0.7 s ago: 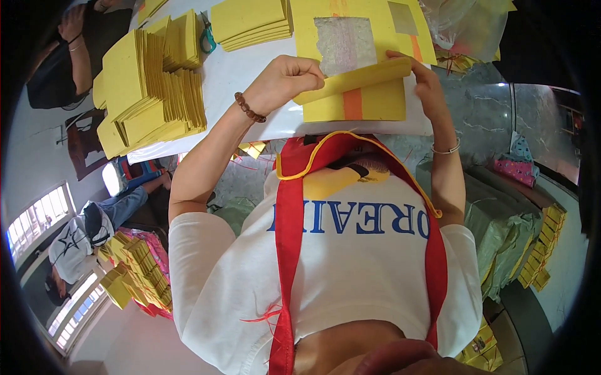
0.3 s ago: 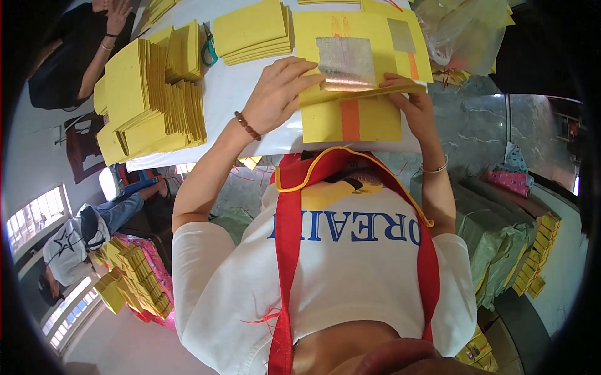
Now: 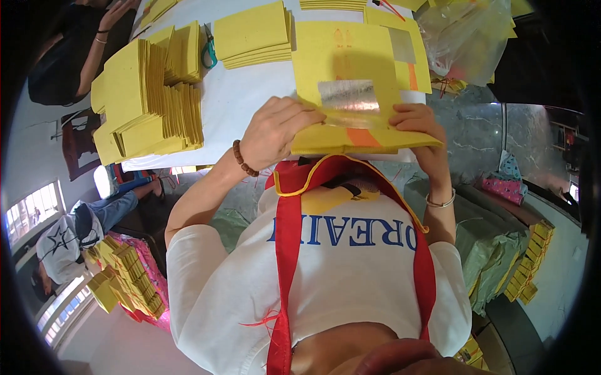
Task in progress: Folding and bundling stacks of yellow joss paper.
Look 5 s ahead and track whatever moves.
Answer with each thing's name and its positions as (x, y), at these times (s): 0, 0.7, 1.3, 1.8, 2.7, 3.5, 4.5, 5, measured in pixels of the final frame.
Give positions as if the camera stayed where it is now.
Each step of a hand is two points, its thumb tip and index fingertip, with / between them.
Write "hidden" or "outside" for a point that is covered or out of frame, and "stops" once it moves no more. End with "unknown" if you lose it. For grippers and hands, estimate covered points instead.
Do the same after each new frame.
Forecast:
folded sheaf of yellow joss paper: (355, 122) (346, 81) (344, 80) (346, 80) (261, 27) (258, 22) stops
thick stack of yellow joss paper with silver foil: (345, 67) (345, 67) (345, 67) (345, 67) (353, 88) (344, 86) (307, 68) (336, 46)
left hand: (304, 126)/(322, 116) (311, 100)/(286, 59) (365, 139)/(374, 93) (361, 129)/(374, 90) (260, 48)/(271, 29) (288, 72)/(308, 77) (302, 51)/(315, 56) (309, 29)/(323, 32)
right hand: (401, 136)/(399, 125) (387, 90)/(399, 68) (386, 88)/(394, 80) (374, 129)/(380, 93) (397, 121)/(385, 111) (389, 85)/(371, 83) (379, 63)/(356, 66) (380, 46)/(365, 44)

